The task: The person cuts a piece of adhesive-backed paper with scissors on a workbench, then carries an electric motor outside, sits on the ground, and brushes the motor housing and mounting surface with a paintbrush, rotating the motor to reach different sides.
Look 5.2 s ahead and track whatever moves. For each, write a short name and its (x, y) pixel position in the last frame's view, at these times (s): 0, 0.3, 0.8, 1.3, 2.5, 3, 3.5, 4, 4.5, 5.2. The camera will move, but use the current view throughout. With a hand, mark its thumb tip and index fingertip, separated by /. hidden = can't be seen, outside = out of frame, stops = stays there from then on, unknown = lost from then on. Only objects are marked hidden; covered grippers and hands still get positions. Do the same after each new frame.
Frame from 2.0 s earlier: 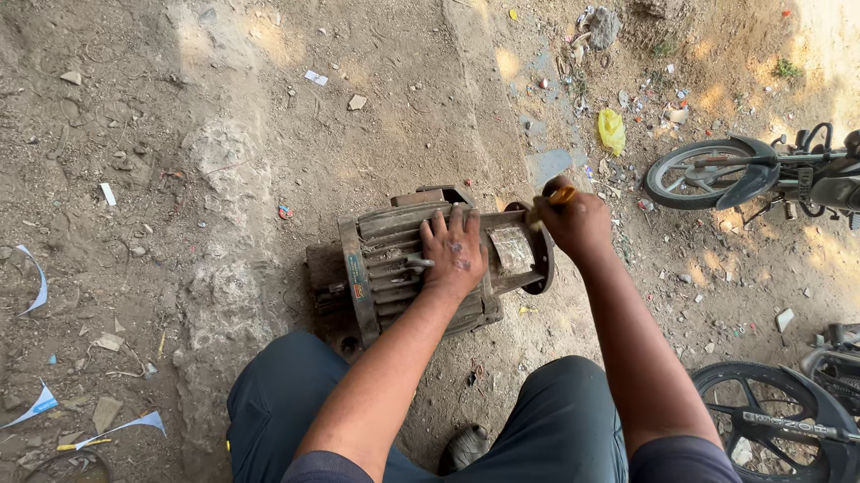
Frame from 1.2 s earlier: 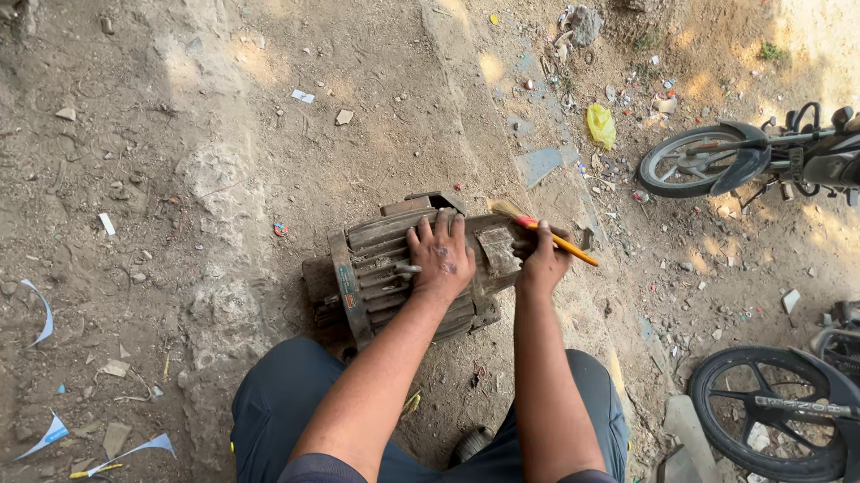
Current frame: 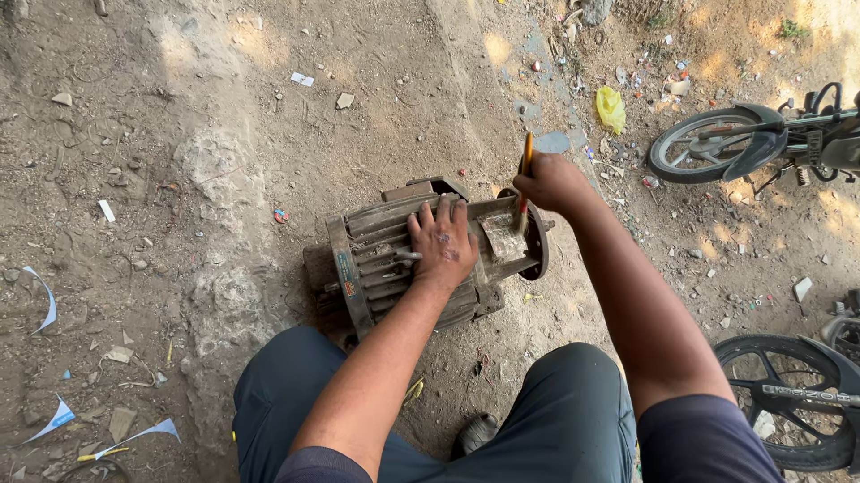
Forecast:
paintbrush with orange handle: (524, 185) (521, 179) (518, 184) (516, 174) (515, 192) (496, 216) (531, 186) (530, 181) (519, 180) (522, 170)
right hand: (511, 179)/(525, 178) (507, 174)/(518, 174) (503, 180)/(515, 184) (507, 176)/(516, 179) (505, 178)/(507, 182) (492, 200)/(503, 196) (525, 176)/(537, 187) (518, 178)/(530, 179) (507, 170)/(521, 172) (507, 161)/(518, 164)

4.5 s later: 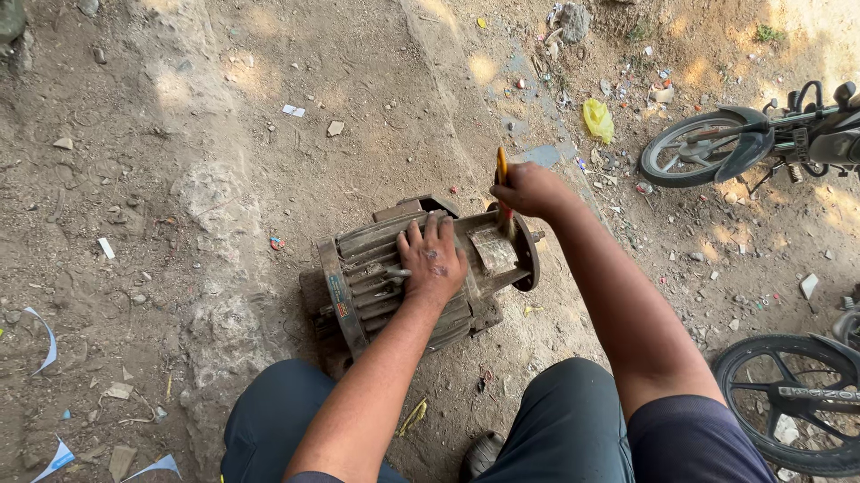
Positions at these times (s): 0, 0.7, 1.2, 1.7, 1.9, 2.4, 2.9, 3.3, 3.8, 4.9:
paintbrush with orange handle: (504, 193) (506, 183) (512, 202) (498, 193) (502, 190) (515, 186) (513, 195) (543, 239) (545, 209) (503, 181)
right hand: (491, 184)/(505, 185) (491, 176)/(502, 178) (497, 195)/(510, 196) (489, 181)/(500, 185) (494, 186)/(505, 187) (495, 181)/(511, 186) (492, 188)/(505, 190) (540, 241)/(545, 238) (523, 203)/(533, 213) (483, 176)/(498, 178)

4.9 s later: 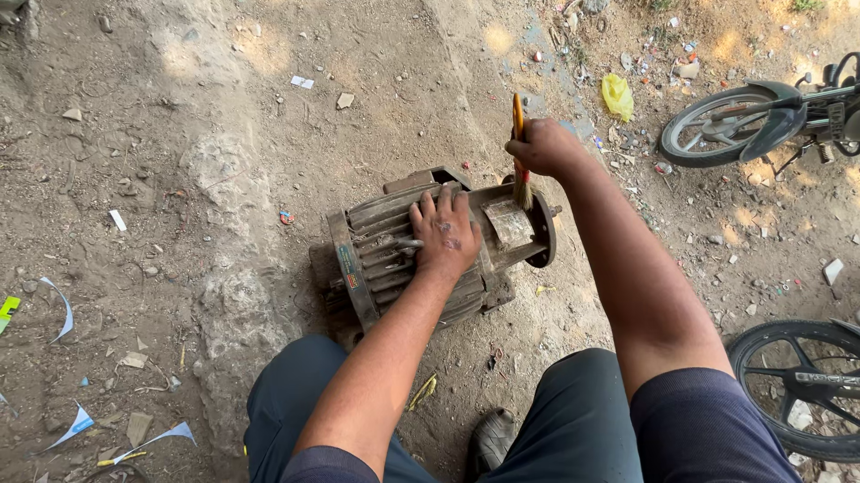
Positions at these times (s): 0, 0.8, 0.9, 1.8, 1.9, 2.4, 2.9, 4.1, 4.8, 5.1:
paintbrush with orange handle: (520, 152) (530, 159) (518, 152) (581, 276) (609, 289) (561, 285) (555, 261) (536, 265) (517, 239) (517, 221)
left hand: (475, 219)/(458, 186) (473, 221)/(458, 188) (473, 219)/(459, 186) (482, 229)/(464, 190) (503, 245)/(487, 188) (511, 221)/(501, 187) (487, 194)/(484, 180) (485, 195)/(484, 180) (479, 195)/(479, 181) (476, 197)/(476, 185)
right hand: (499, 146)/(515, 148) (503, 152)/(517, 155) (498, 147)/(516, 148) (575, 258)/(580, 267) (605, 275)/(606, 280) (555, 290)/(553, 278) (539, 263)/(543, 256) (528, 256)/(523, 251) (514, 243)/(513, 235) (510, 228)/(507, 223)

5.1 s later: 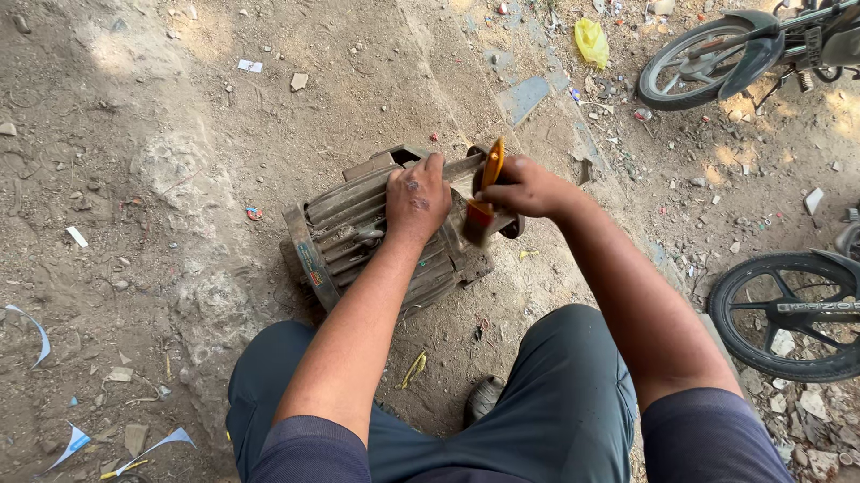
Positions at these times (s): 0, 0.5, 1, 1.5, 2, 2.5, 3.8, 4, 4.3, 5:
paintbrush with orange handle: (485, 192) (470, 194) (471, 206) (468, 204) (468, 199) (481, 231) (531, 207) (527, 212) (536, 201) (520, 186)
left hand: (440, 171)/(439, 158) (441, 172)/(438, 162) (436, 170)/(440, 162) (431, 168)/(433, 145) (429, 161)/(426, 136) (430, 159)/(428, 138) (461, 175)/(465, 156) (465, 183)/(467, 165) (459, 179)/(460, 163) (453, 176)/(450, 160)
right hand: (478, 200)/(476, 195) (463, 203)/(470, 194) (462, 205)/(468, 200) (469, 210)/(480, 203) (470, 207)/(478, 197) (490, 240)/(479, 225) (518, 220)/(515, 213) (529, 221)/(525, 211) (530, 211)/(534, 207) (512, 194)/(526, 192)

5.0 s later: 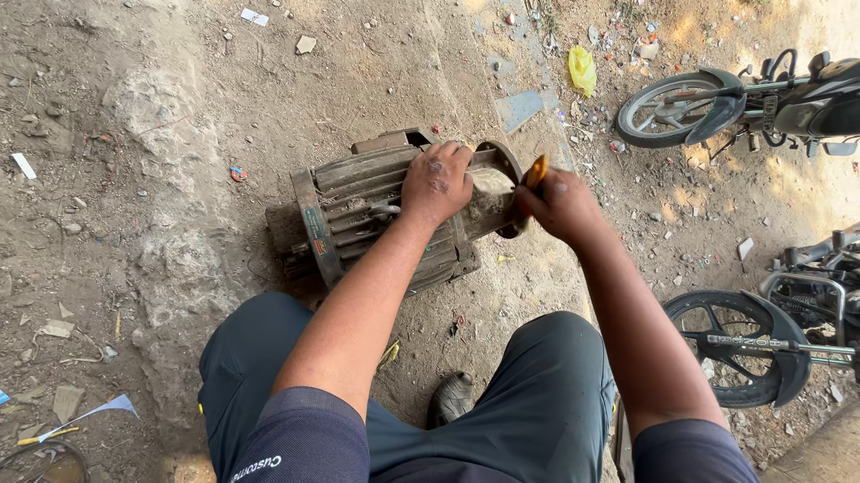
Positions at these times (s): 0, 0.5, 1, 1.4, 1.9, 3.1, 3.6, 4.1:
paintbrush with orange handle: (528, 189) (538, 194) (538, 202) (537, 201) (606, 242) (460, 308) (395, 299) (430, 285)
left hand: (470, 168)/(469, 151) (470, 167)/(466, 157) (468, 169)/(465, 162) (466, 167)/(463, 161) (484, 217)/(474, 222) (323, 183)/(287, 159) (324, 190)/(292, 179) (327, 191)/(300, 182)
right hand: (520, 195)/(532, 196) (529, 197)/(534, 194) (528, 196)/(547, 201) (524, 201)/(538, 206) (600, 235)/(605, 233) (459, 322)/(464, 306) (391, 308)/(404, 298) (394, 299)/(405, 288)

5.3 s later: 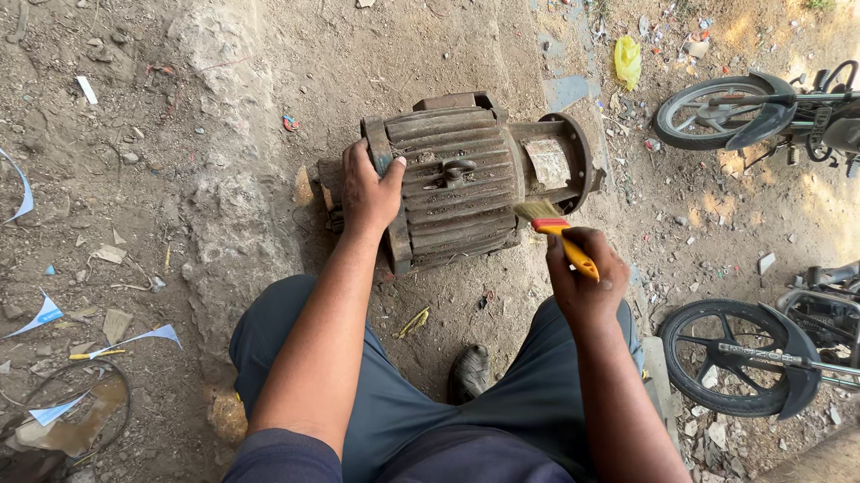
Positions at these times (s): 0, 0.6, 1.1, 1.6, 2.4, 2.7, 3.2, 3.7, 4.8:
paintbrush with orange handle: (559, 237) (556, 233) (459, 260) (507, 241) (518, 237) (443, 233) (428, 233) (430, 241) (542, 210)
right hand: (552, 240)/(567, 238) (530, 238)/(542, 233) (459, 265)/(472, 254) (500, 254)/(512, 243) (495, 244)/(507, 239) (441, 245)/(461, 235) (430, 240)/(449, 227) (440, 253)/(456, 239) (519, 208)/(537, 208)

